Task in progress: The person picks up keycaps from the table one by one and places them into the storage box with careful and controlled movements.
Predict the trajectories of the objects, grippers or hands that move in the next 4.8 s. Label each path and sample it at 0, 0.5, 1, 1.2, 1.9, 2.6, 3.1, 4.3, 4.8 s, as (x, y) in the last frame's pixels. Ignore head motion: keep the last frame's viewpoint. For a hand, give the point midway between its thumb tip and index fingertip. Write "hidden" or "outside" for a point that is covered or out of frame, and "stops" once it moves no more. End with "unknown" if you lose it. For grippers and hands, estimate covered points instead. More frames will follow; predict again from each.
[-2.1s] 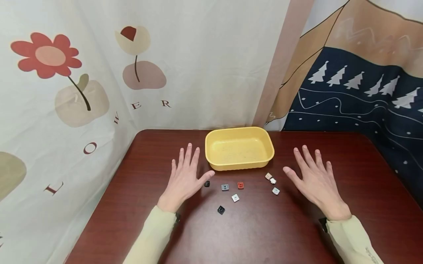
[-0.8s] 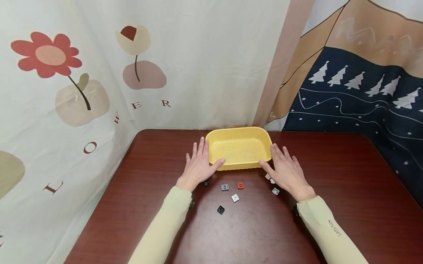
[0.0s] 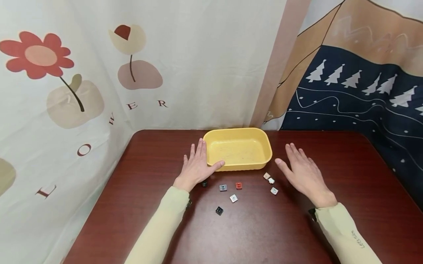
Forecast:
black keycap: hidden hidden (299, 184) (299, 184) (299, 185) (283, 161) (267, 155) (252, 150) (249, 151)
right hand: (277, 153) (287, 163) (288, 183) (289, 186) (290, 189) (274, 164) (257, 157) (243, 153) (240, 154)

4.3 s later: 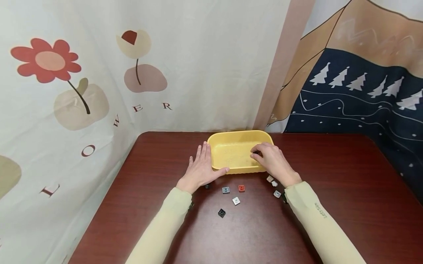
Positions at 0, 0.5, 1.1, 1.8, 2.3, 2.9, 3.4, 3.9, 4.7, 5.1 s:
right hand: (246, 155) (243, 156) (244, 159) (248, 149) (258, 159) (264, 179) (268, 195) (272, 199) (273, 200) (270, 194)

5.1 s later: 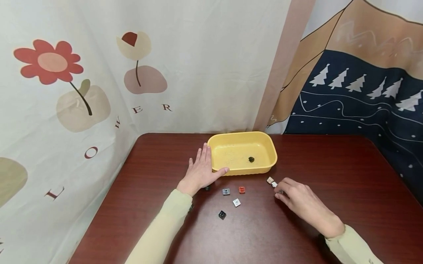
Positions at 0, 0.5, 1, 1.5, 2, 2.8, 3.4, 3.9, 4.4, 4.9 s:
light gray keycap: (280, 192) (275, 181) (269, 169) (261, 156) (251, 151) hidden hidden (247, 158) stops
right hand: (271, 195) (266, 184) (260, 172) (250, 157) (242, 153) (239, 157) (237, 151) (247, 145) (261, 153) (271, 166)

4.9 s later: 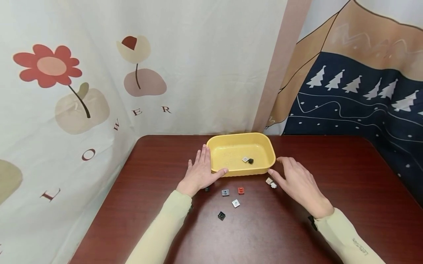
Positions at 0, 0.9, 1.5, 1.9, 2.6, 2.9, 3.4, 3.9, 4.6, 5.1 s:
white keycap: (273, 186) hidden hidden (275, 184) (277, 186) (278, 184) (274, 177) (263, 169) (250, 157) (245, 154)
right hand: (269, 166) (266, 180) (267, 186) (269, 187) (270, 188) (271, 187) (267, 180) (255, 171) (241, 158) (237, 155)

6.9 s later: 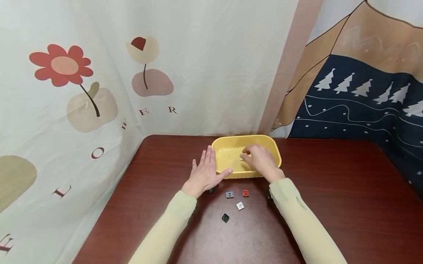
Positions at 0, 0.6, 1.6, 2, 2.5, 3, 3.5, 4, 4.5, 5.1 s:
beige keycap: (274, 184) (274, 184) (274, 184) hidden hidden hidden (278, 190) (279, 191) (280, 191) (278, 186)
right hand: (236, 155) (249, 155) (263, 180) (265, 191) (265, 193) (269, 191) (271, 192) (271, 193) (272, 193) (271, 188)

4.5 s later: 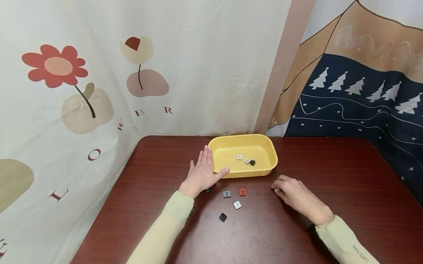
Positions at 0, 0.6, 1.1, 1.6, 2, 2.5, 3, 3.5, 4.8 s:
beige keycap: (276, 190) (275, 185) (270, 173) (265, 165) (260, 158) (248, 157) (244, 155) (240, 156) (236, 161)
right hand: (269, 192) (267, 186) (262, 175) (257, 166) (253, 159) (240, 158) (236, 156) (232, 157) (236, 154)

